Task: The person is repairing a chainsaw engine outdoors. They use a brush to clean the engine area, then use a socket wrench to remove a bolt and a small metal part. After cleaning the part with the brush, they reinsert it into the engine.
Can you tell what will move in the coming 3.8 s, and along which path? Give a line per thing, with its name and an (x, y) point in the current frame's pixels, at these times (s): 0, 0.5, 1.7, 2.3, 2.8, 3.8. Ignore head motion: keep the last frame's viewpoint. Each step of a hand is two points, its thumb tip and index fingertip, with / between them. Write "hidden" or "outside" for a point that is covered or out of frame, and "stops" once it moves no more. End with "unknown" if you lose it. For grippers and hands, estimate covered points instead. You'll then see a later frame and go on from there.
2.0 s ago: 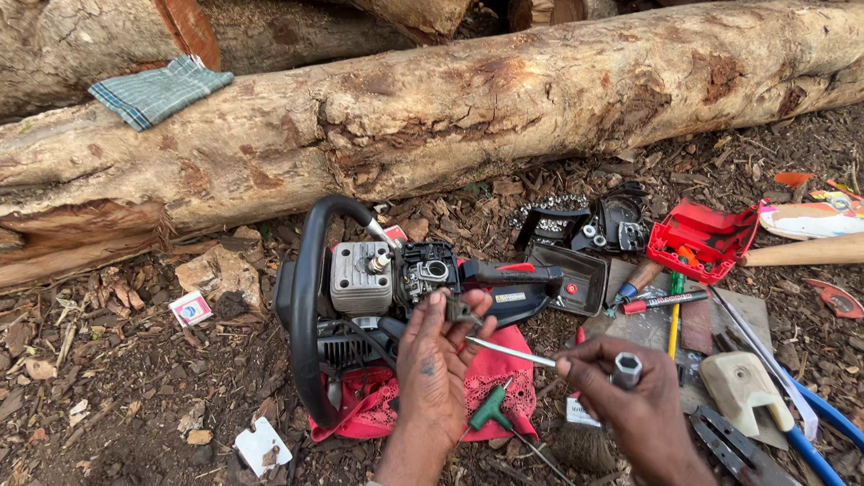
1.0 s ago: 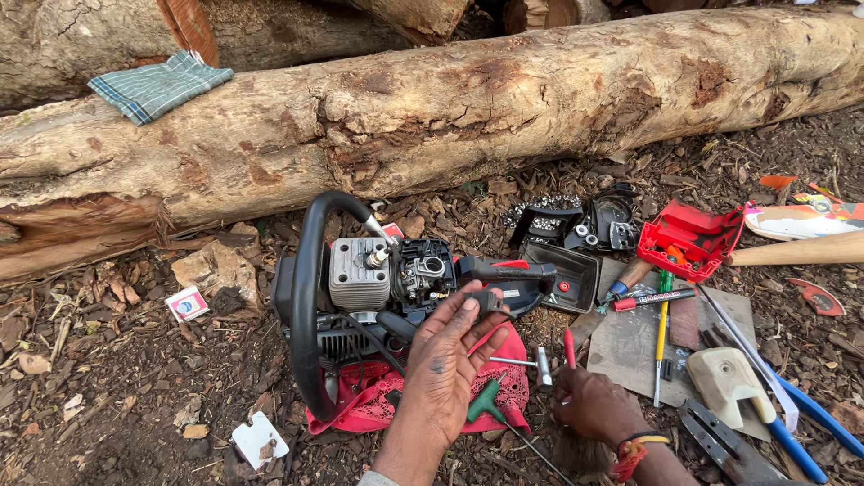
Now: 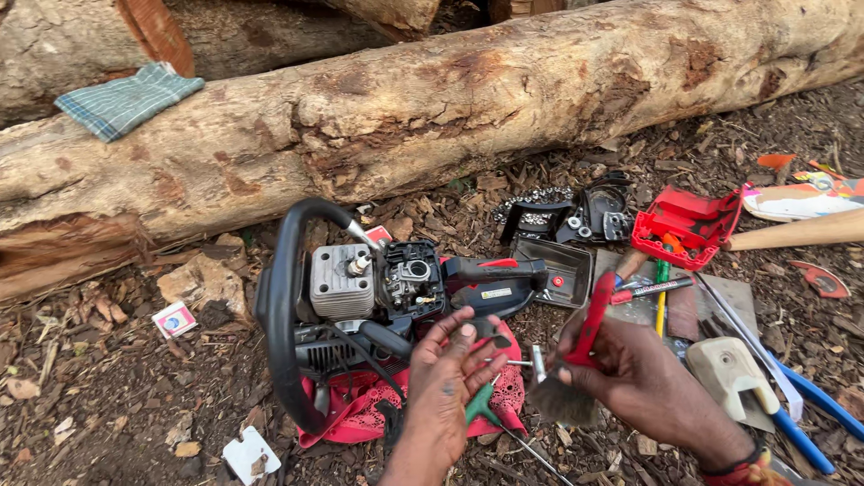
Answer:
red-handled paintbrush: (582, 351) (571, 323) (568, 328) (567, 324) (562, 326) (554, 328)
left hand: (470, 328)/(474, 316) (486, 336)/(475, 321) (487, 343)/(498, 309) (492, 346)/(498, 312) (490, 345)/(493, 313) (488, 344)/(492, 310)
right hand: (566, 363)/(565, 335) (546, 333)/(567, 307) (543, 334)/(552, 301) (542, 329)/(550, 297) (537, 331)/(543, 300) (534, 335)/(536, 304)

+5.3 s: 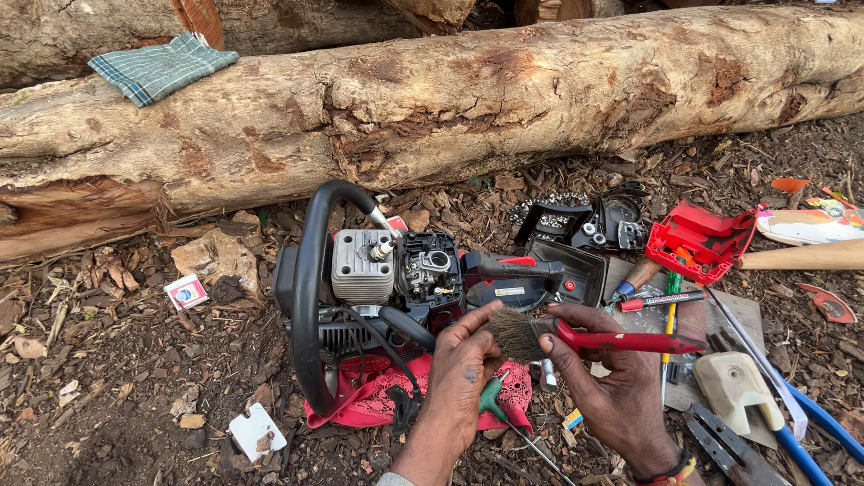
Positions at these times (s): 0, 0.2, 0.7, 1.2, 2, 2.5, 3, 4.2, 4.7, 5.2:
red-handled paintbrush: (578, 339) (577, 340) (578, 339) (620, 315) (629, 317) (622, 323) (577, 341) (632, 327) (602, 346) (606, 354)
small dark metal engine part: hidden hidden hidden (498, 327) (509, 330) (496, 332) (481, 327) (514, 340) hidden hidden
left hand: (493, 342)/(503, 307) (494, 342)/(502, 306) (493, 342)/(502, 306) (496, 344)/(504, 309) (497, 341)/(520, 313) (486, 330)/(505, 301) (481, 325)/(495, 306) (510, 322)/(528, 322) (517, 325)/(529, 319) (512, 320)/(520, 317)
right hand: (548, 346)/(555, 314) (548, 345)/(557, 314) (548, 345)/(555, 313) (583, 320)/(594, 289) (586, 317)/(595, 290) (586, 327)/(587, 310) (563, 344)/(558, 325) (595, 328)/(603, 297) (580, 352)/(582, 322) (581, 345)/(583, 320)

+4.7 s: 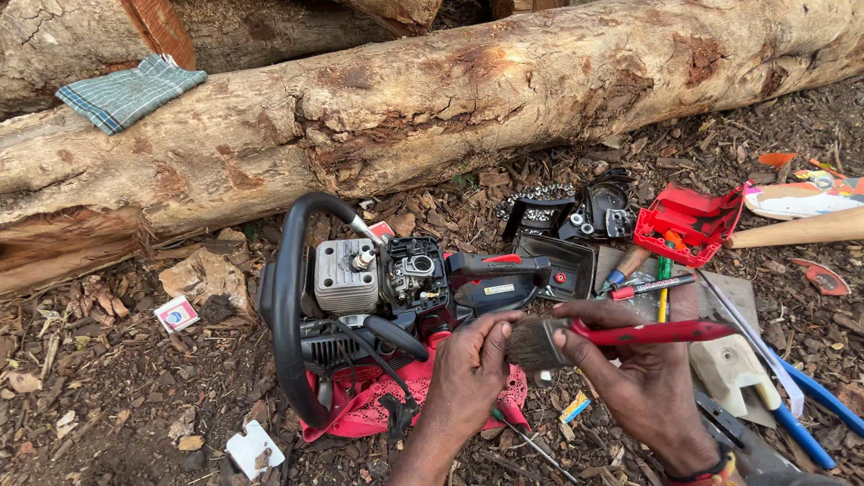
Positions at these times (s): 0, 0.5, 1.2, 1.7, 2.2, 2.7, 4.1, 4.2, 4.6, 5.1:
red-handled paintbrush: (591, 337) (595, 346) (597, 348) (599, 340) (618, 324) (598, 330) (606, 342) (569, 357) (588, 356) (621, 361)
small dark metal engine part: hidden hidden (490, 320) (485, 323) (478, 319) (491, 321) (487, 331) (486, 341) stops
left hand: (506, 322)/(518, 316) (500, 318)/(509, 314) (484, 309)/(495, 305) (479, 306)/(493, 304) (468, 307)/(486, 307) (477, 305)/(502, 317) (473, 312)/(499, 313) (471, 307)/(502, 305) (472, 306)/(515, 310) (474, 311)/(508, 313)
right hand: (570, 345)/(571, 315) (570, 338)/(571, 313) (565, 338)/(567, 314) (562, 333)/(561, 309) (580, 314)/(580, 294) (563, 320)/(565, 294) (568, 321)/(569, 297) (543, 338)/(540, 313) (553, 348)/(544, 332) (574, 329)/(575, 303)

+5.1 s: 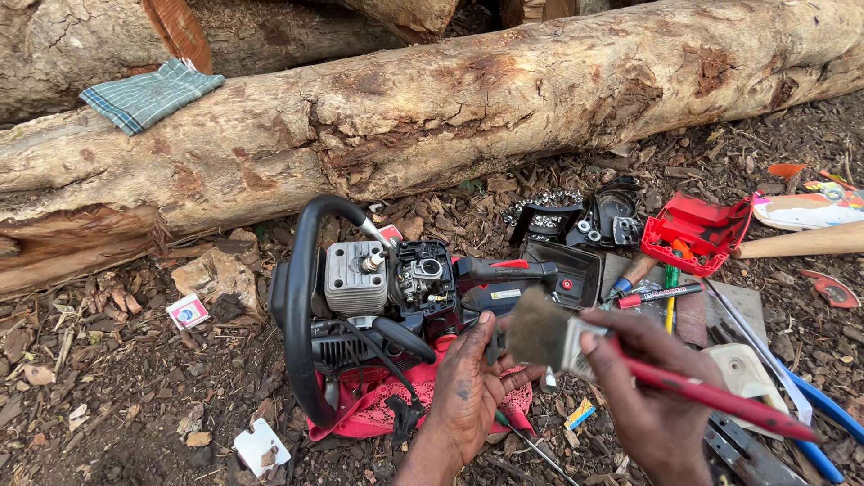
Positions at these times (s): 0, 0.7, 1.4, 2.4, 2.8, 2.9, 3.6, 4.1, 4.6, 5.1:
red-handled paintbrush: (628, 367) (640, 343) (609, 344) (602, 323) (623, 317) (606, 322) (581, 334) (618, 322) (592, 334) (569, 335)
small dark metal engine part: (495, 346) (499, 344) hidden hidden hidden hidden hidden (488, 339) (476, 338) (485, 340)
left hand: (481, 315)/(514, 318) (498, 321)/(505, 312) (502, 321)/(516, 315) (519, 325)/(536, 323) (521, 327)/(534, 329) (521, 330)/(536, 330) (490, 325)/(504, 323) (478, 320)/(492, 318) (461, 312)/(480, 308) (495, 339)/(504, 308)
right hand: (581, 335)/(582, 309) (603, 318)/(612, 292) (579, 349)/(577, 323) (583, 334)/(597, 310) (603, 326)/(618, 301) (590, 331)/(603, 305) (562, 333)/(575, 312) (579, 333)/(588, 310) (568, 343)/(568, 319) (549, 342)/(551, 317)

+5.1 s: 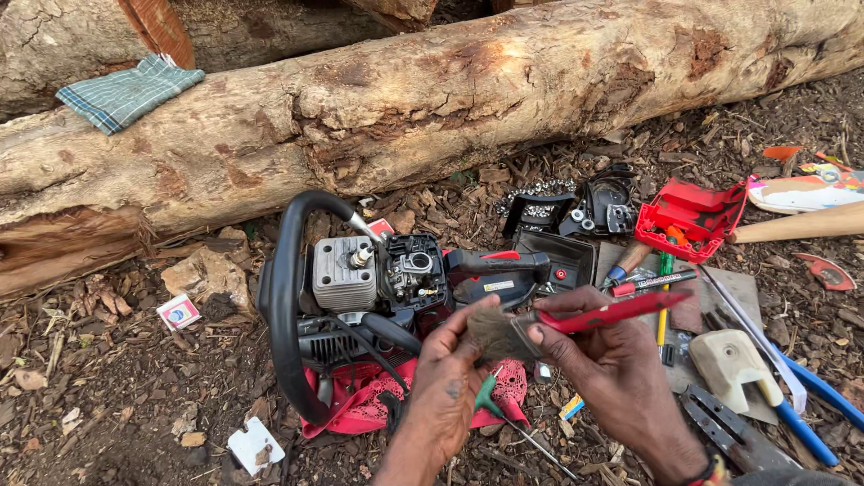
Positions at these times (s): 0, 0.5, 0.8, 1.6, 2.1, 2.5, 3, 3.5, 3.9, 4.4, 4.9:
red-handled paintbrush: (562, 325) (641, 308) (576, 328) (591, 311) (596, 305) (575, 324) (594, 316) (612, 317) (618, 313) (558, 358) (669, 287)
small dark metal engine part: (477, 333) (486, 336) (478, 338) (493, 331) (506, 350) (503, 346) (498, 340) (493, 334) (499, 320) (471, 296) (550, 357)
left hand: (487, 331)/(497, 300) (484, 321)/(494, 307) (478, 320)/(486, 303) (488, 323)/(493, 300) (500, 331)/(508, 312) (483, 321)/(495, 302) (494, 327)/(510, 310) (483, 317)/(494, 303) (492, 323)/(486, 307) (458, 303)/(455, 290) (532, 345)/(531, 331)
right hand: (541, 334)/(543, 308) (601, 317)/(609, 285) (555, 345)/(552, 317) (566, 326)/(571, 306) (575, 310)/(584, 282) (557, 331)/(562, 306) (576, 324)/(577, 297) (591, 321)/(603, 289) (591, 303)/(596, 281) (536, 354)/(529, 339) (636, 281)/(639, 260)

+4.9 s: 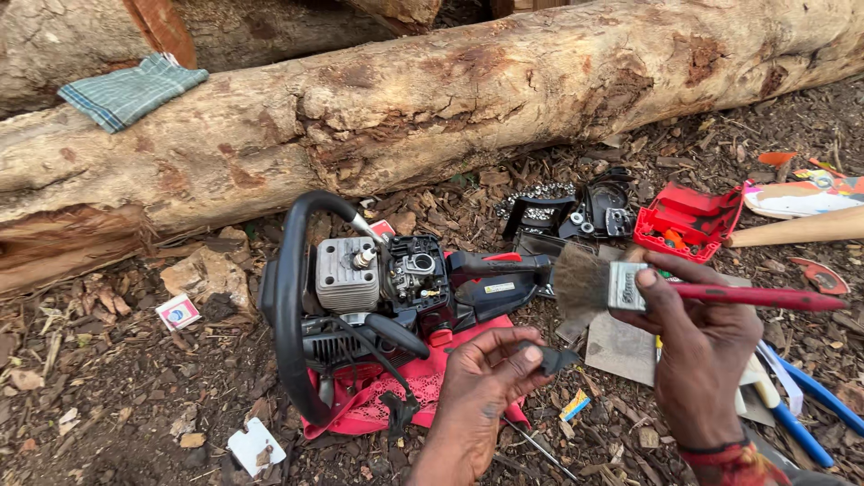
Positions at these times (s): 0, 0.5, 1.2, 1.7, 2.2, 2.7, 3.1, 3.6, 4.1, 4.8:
red-handled paintbrush: (668, 290) (594, 343) (584, 331) (611, 323) (582, 343) (582, 354) (549, 357) (583, 337) (613, 337) (582, 327)
small dark metal engine part: (551, 359) (484, 321) (478, 315) (477, 313) (482, 313) (470, 316) (479, 322) (490, 329) (501, 337) hidden
left hand: (533, 347)/(532, 333) (475, 311)/(472, 307) (483, 320)/(483, 295) (465, 308)/(478, 302) (475, 311)/(485, 302) (455, 305)/(471, 308) (461, 314)/(470, 322) (466, 317)/(477, 300) (484, 315)/(505, 312) (388, 330)/(385, 322)
right hand: (636, 283)/(638, 263) (578, 349)/(570, 323) (570, 330)/(578, 297) (586, 326)/(582, 307) (565, 337)/(561, 322) (561, 344)/(559, 327) (535, 358)/(525, 334) (566, 337)/(558, 316) (569, 328)/(564, 303) (569, 317)/(561, 309)

